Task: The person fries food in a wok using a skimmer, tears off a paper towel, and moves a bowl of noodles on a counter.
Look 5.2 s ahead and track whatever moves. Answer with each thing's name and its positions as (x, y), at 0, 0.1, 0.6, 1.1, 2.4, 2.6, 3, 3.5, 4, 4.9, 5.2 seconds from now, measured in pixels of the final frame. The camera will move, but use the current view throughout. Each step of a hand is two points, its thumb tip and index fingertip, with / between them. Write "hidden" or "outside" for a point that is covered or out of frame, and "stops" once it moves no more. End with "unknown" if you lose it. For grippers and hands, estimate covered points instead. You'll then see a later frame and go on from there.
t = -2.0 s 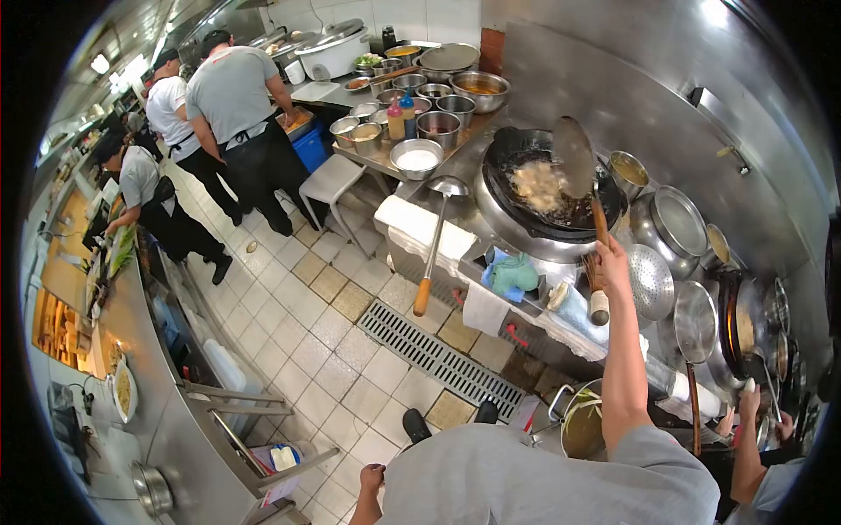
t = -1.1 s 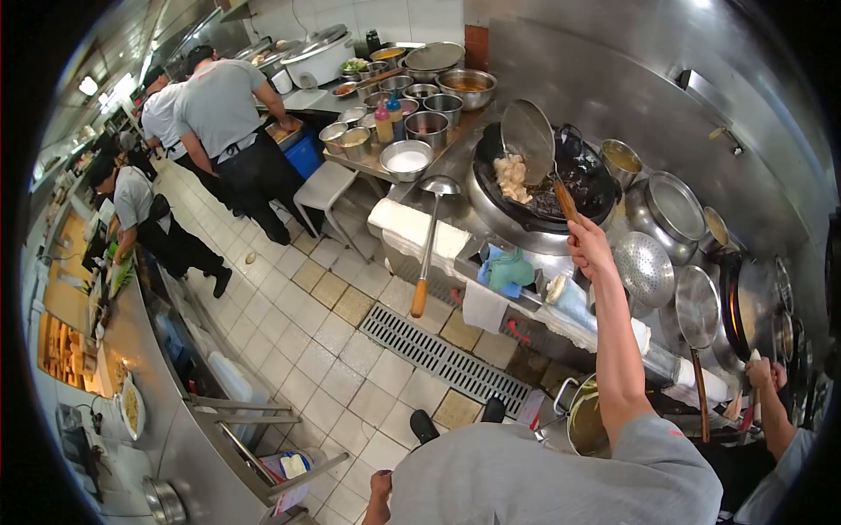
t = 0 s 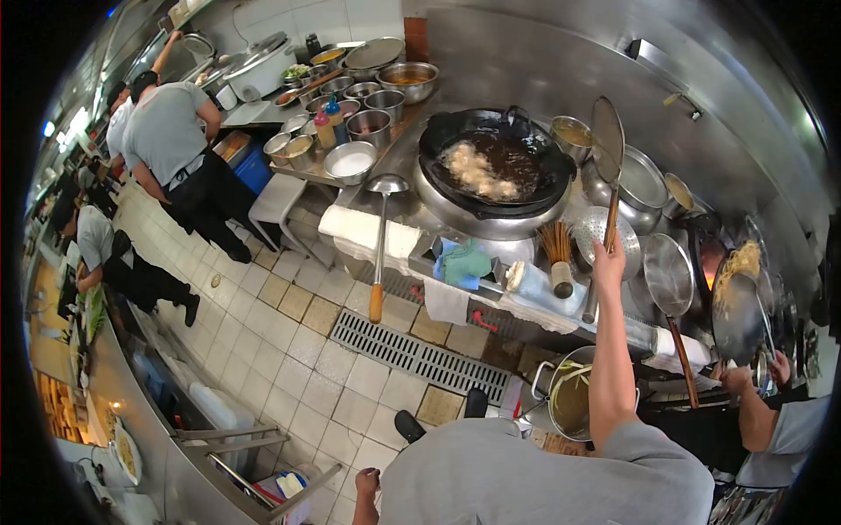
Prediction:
wire mesh skimmer with wooden handle: (610, 157) (586, 151) (530, 156) (487, 157) (478, 160) (539, 146) (599, 161) (537, 162) (483, 144) (553, 157) (604, 236)
right hand: (601, 239)/(611, 226) (593, 243)/(595, 232) (537, 223)/(539, 220) (517, 237)/(518, 221) (530, 214)/(531, 222) (572, 223)/(571, 232) (593, 238)/(601, 225) (545, 214)/(549, 216) (521, 214)/(520, 204) (562, 254)/(572, 237) (568, 304)/(590, 295)

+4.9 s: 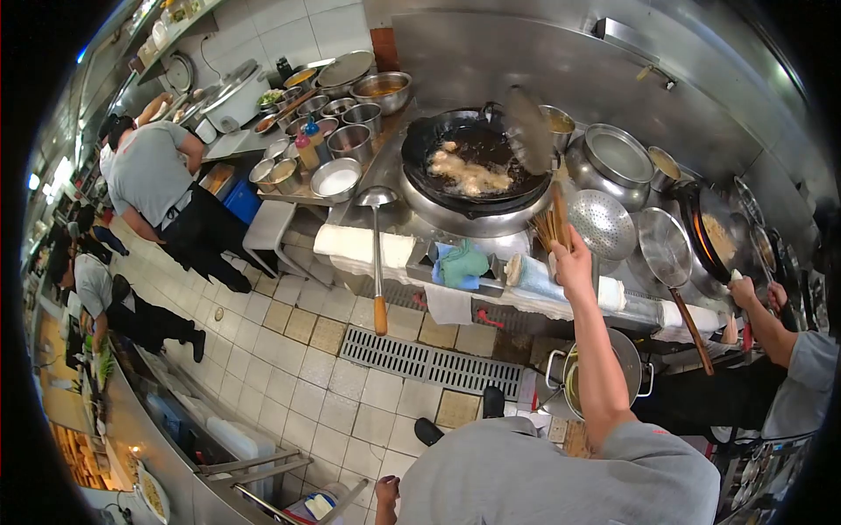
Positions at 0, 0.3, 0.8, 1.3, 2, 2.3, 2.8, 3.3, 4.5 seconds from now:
wire mesh skimmer with wooden handle: (535, 147) (596, 218) (595, 243) stops
thin white towel: (449, 306) (449, 306) (449, 306) (449, 306) (449, 306) (449, 306) (449, 324) (449, 342) (452, 333)
left hand: (399, 478)/(396, 476) (390, 480)/(388, 476) (363, 479)/(363, 474) (402, 509)/(397, 503) (446, 511)/(442, 509) (445, 513)/(441, 511) (398, 514)/(395, 510) (380, 511)/(381, 509) (379, 502)/(379, 497)
right hand: (555, 242)/(563, 224) (569, 291)/(589, 278) (523, 347)/(528, 339) (479, 333)/(489, 320) (480, 330)/(489, 326) (478, 325)/(482, 317) (442, 364)/(446, 356) (457, 412)/(454, 402) (458, 408)/(466, 403)

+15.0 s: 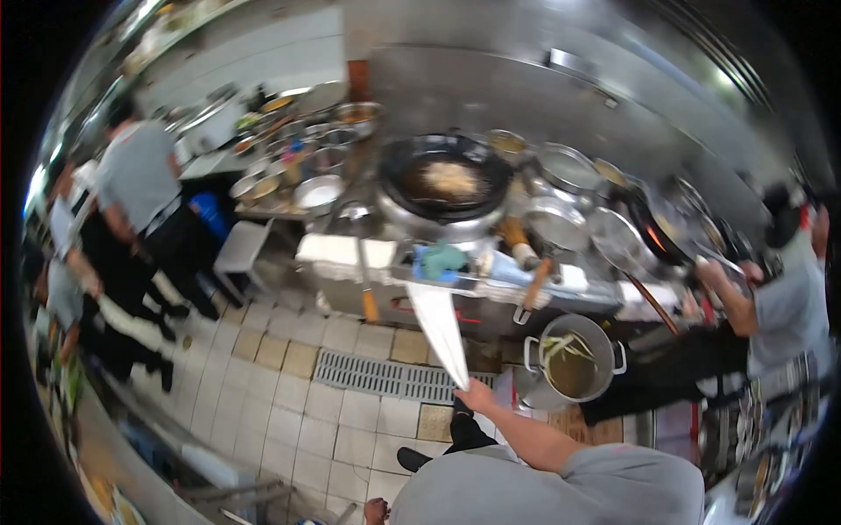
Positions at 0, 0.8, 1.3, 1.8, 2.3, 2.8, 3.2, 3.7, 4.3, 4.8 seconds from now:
thin white towel: (440, 327) (444, 326) (452, 321) (457, 319) (455, 319) (428, 302) (428, 302) (429, 314) (444, 315) (432, 317)
left hand: (384, 500)/(386, 500) (378, 500)/(374, 499) (399, 479)/(397, 478) (410, 483)/(409, 481) (419, 455)/(413, 451) (422, 438)/(418, 439) (420, 458)/(416, 458) (409, 436)/(403, 432) (475, 371)/(473, 363) (454, 375)/(444, 364)
right hand: (457, 392)/(466, 385) (467, 389)/(473, 386) (485, 380)/(488, 377) (498, 370)/(500, 368) (499, 372)/(501, 371) (474, 361)/(478, 343) (467, 340)/(471, 318) (443, 346)/(445, 342) (480, 379)/(469, 369) (532, 404)/(529, 397)

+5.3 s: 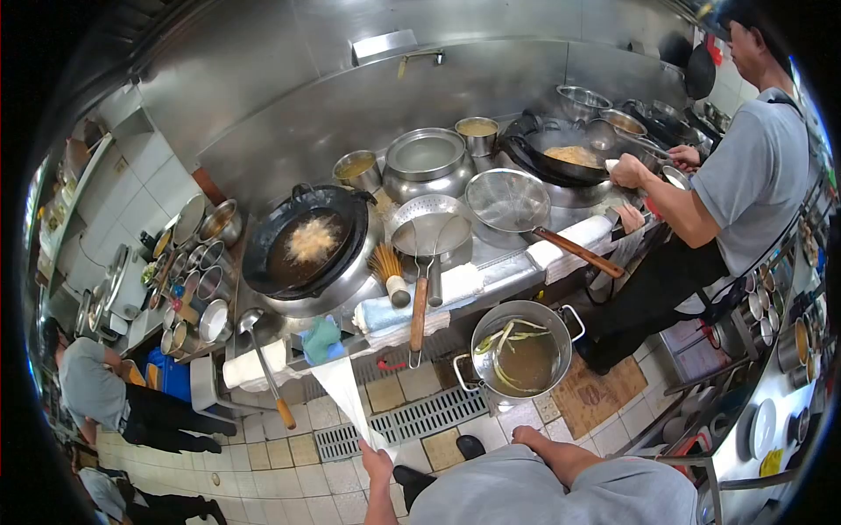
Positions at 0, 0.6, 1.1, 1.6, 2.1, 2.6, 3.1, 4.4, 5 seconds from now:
thin white towel: (343, 394) (343, 394) (344, 393) (344, 393) (349, 396) (350, 373) stops
left hand: (379, 452)/(363, 438) (377, 452)/(362, 439) (375, 453)/(358, 443) (374, 456)/(356, 443) (370, 461)/(356, 449) outside outside outside outside
right hand: (512, 443)/(515, 438) (511, 439)/(510, 436) (505, 439)/(506, 435) (505, 440)/(504, 435) (499, 441)/(500, 436) (497, 441)/(498, 434) (491, 433)/(488, 428) (472, 437)/(470, 430) (459, 437)/(457, 430)

